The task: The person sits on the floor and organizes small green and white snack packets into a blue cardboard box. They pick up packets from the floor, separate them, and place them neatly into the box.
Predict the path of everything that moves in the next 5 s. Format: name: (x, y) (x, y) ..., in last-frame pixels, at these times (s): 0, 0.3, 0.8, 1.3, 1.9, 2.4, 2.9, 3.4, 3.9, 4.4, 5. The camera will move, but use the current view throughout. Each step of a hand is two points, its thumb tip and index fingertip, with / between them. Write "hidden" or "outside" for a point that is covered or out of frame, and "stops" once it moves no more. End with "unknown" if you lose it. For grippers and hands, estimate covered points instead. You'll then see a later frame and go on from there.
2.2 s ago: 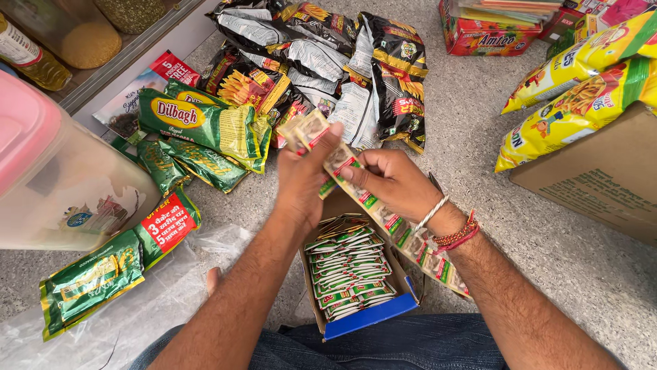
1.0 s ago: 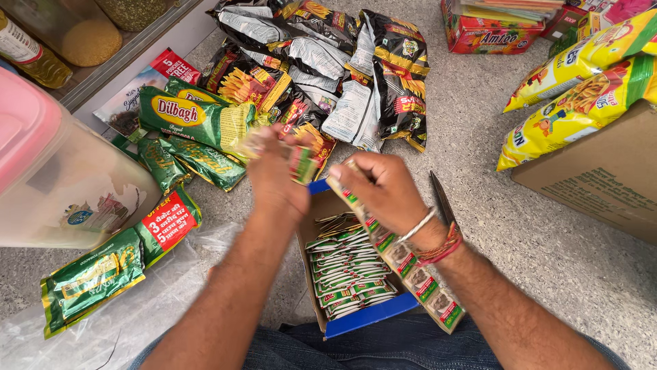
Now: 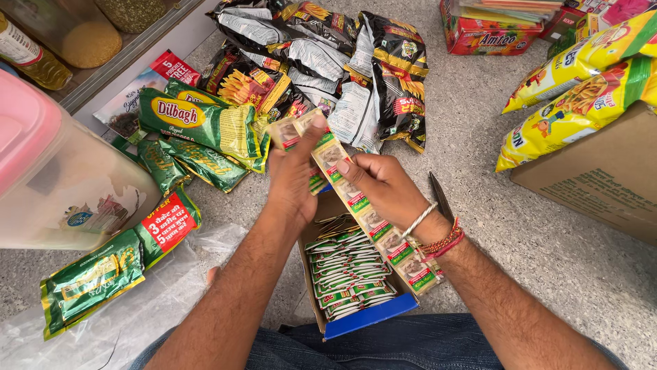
long strip of green and white sachets: (368, 214) (367, 221) (355, 225) (354, 227) (369, 226) (356, 233) (356, 232) (351, 231) (341, 220) (358, 225) (338, 210)
stack of torn sachets: (292, 146) (298, 144) (289, 151) (288, 150) (297, 151) (287, 154) (284, 148) (285, 152) (281, 155) (295, 145) (300, 150)
left hand: (318, 125)/(317, 127) (313, 126)/(327, 129) (295, 130)/(310, 132) (296, 128)/(310, 129) (307, 133)/(319, 136) (291, 133)/(307, 134) (293, 126)/(309, 129) (291, 133)/(306, 135) (287, 138)/(302, 139) (315, 128)/(328, 133) (316, 137)/(331, 149)
right hand: (340, 170)/(350, 189) (334, 176)/(341, 195) (325, 177)/(331, 183) (323, 176)/(334, 190) (325, 193)/(335, 205) (327, 178)/(340, 198) (323, 181)/(328, 195) (324, 180)/(335, 197) (323, 182)/(327, 195) (333, 173)/(329, 180) (330, 181)/(335, 186)

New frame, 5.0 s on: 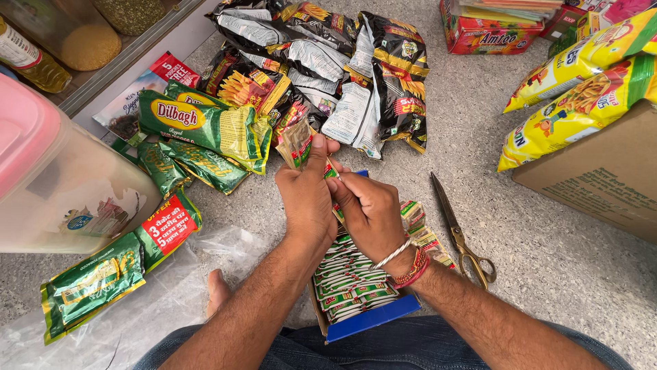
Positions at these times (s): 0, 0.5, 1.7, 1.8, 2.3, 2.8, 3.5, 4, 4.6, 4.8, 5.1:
long strip of green and white sachets: (339, 211) (361, 228) (345, 199) (344, 199) (350, 212) (388, 207) (367, 205) (352, 208) (334, 207) (334, 208) (344, 217)
stack of torn sachets: (300, 150) (292, 143) (278, 159) (277, 159) (227, 143) (339, 153) (299, 143) (297, 141) (291, 147) (291, 148) (288, 142)
left hand: (316, 137)/(332, 149) (307, 132)/(323, 139) (284, 141)/(300, 139) (283, 140)/(299, 138) (228, 118)/(237, 113) (378, 153)/(372, 148) (342, 139)/(326, 122) (314, 129)/(325, 125) (308, 131)/(318, 131) (308, 132)/(319, 132) (308, 126)/(318, 125)
right hand: (330, 182)/(336, 187) (324, 187)/(327, 188) (317, 190)/(336, 195) (316, 190)/(334, 194) (317, 204)/(324, 200) (392, 124)/(363, 137) (342, 172)/(338, 190) (333, 177)/(326, 193) (326, 180)/(327, 182) (326, 181)/(327, 184) (321, 187)/(319, 197)

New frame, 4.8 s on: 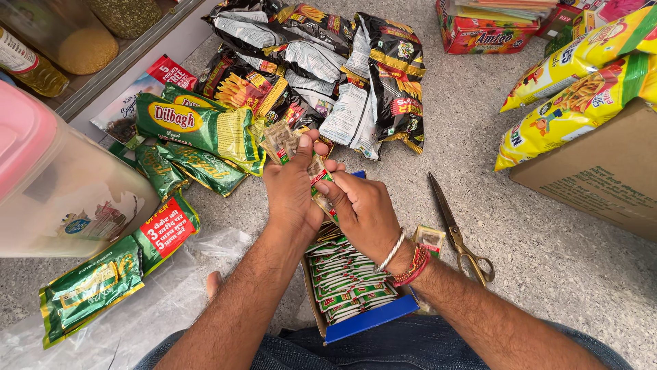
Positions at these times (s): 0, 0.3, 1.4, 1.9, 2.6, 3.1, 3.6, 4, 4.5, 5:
long strip of green and white sachets: (331, 210) (340, 219) (382, 196) (350, 197) (329, 206) (333, 207) (353, 220) (358, 219) stops
stack of torn sachets: (287, 150) (285, 145) (339, 157) (296, 146) (293, 149) (292, 144) (299, 142) stops
left hand: (304, 135)/(315, 134) (304, 129)/(314, 128) (370, 160)/(364, 158) (332, 130)/(325, 123) (309, 136)/(322, 141) (315, 130)/(324, 133) (319, 132)/(328, 135) (321, 133)/(331, 138) (318, 129)/(324, 130) (325, 129)/(331, 131)
right hand: (322, 183)/(323, 186) (317, 189)/(315, 199) (389, 129)/(369, 137) (336, 172)/(330, 185) (327, 181)/(325, 188) (321, 186)/(322, 191) (323, 189)/(322, 202) (329, 188)/(324, 202) (329, 185)/(320, 196) (332, 184)/(324, 188)

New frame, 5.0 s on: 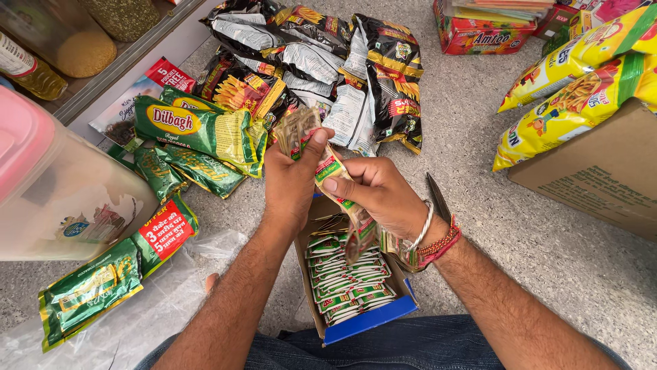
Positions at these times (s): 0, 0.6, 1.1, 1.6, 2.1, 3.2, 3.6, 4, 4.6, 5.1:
long strip of green and white sachets: (359, 220) (364, 218) (353, 220) (359, 222) (375, 198) (345, 206) (334, 209) (334, 217) (338, 219) (386, 209)
stack of torn sachets: (298, 139) (301, 140) (302, 139) (307, 141) (298, 145) (288, 142) (286, 144) (281, 151) (276, 155) (320, 160)
left hand: (323, 131)/(328, 132) (324, 137)/(329, 137) (320, 134)/(327, 142) (329, 137)/(337, 146) (319, 132)/(322, 133) (314, 129)/(321, 125) (306, 131)/(317, 130) (291, 131)/(302, 131) (282, 141)/(292, 141) (330, 146)/(336, 152)
right hand: (330, 185)/(321, 190) (335, 187)/(326, 196) (324, 183)/(316, 190) (330, 192)/(322, 208) (361, 149)/(341, 144) (328, 182)/(320, 190) (320, 181)/(322, 190) (313, 192)/(319, 189) (313, 197)/(322, 186) (359, 138)/(360, 133)

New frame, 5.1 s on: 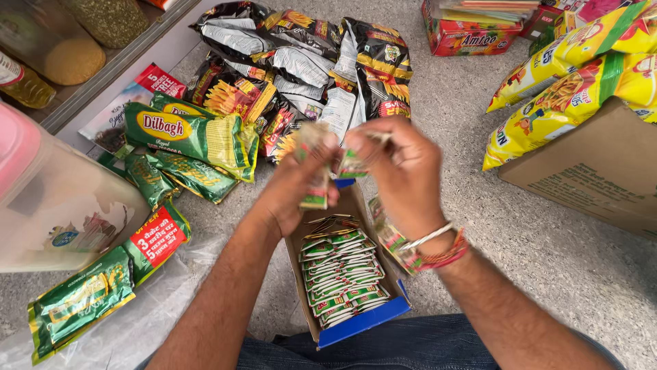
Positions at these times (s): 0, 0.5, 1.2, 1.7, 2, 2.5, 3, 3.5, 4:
long strip of green and white sachets: (380, 211) (358, 191) (366, 180) (349, 197) (350, 189) (352, 205) (325, 215) (361, 204) (337, 187)
stack of torn sachets: (315, 164) (312, 161) (283, 143) (275, 140) (264, 148) (301, 140) (275, 147) (309, 157) (280, 151)
left hand: (325, 150)/(331, 156) (342, 162)/(342, 156) (310, 146)/(302, 133) (312, 135)/(297, 119) (291, 125)/(284, 125) (324, 150)/(315, 118) (286, 135)/(302, 138) (322, 144)/(323, 145) (305, 136)/(302, 125)
right hand: (352, 141)/(353, 137) (380, 130)/(349, 131) (356, 176)/(341, 150) (335, 179)/(335, 192) (338, 170)/(335, 182) (331, 182)/(324, 197) (311, 195)/(322, 203) (348, 154)/(346, 158) (332, 175)/(330, 181)

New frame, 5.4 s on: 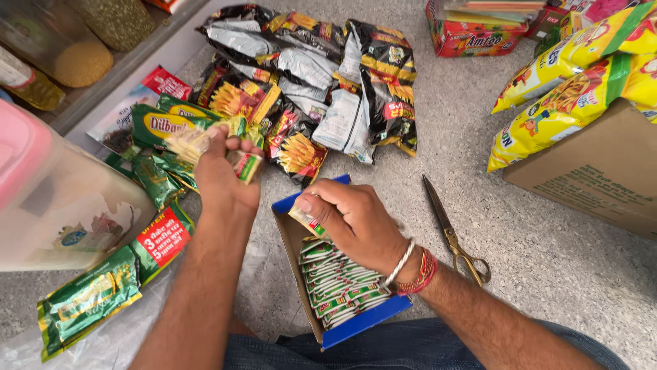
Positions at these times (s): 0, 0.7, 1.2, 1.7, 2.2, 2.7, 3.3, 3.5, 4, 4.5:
long strip of green and white sachets: (313, 221) (358, 192) (341, 195) (330, 211) (325, 226) (364, 204) (343, 199) (341, 210) (350, 228) (371, 205)
stack of torn sachets: (214, 152) (305, 158) (275, 149) (276, 147) (246, 159) (306, 157) (287, 148) (285, 146) (253, 153) (330, 171)
left hand: (230, 118)/(233, 122) (337, 155)/(335, 158) (306, 139)/(298, 127) (297, 131)/(308, 132) (255, 130)/(264, 128) (327, 145)/(330, 155) (320, 141)/(312, 132) (310, 139)/(316, 140) (273, 133)/(272, 133) (360, 166)/(356, 162)
right hand: (309, 203)/(312, 207) (351, 151)/(348, 157) (332, 178)/(327, 186) (317, 189)/(315, 203) (308, 197)/(303, 203) (350, 152)/(346, 156) (329, 181)/(325, 190) (322, 184)/(315, 197) (323, 185)/(319, 195) (368, 135)/(352, 142)

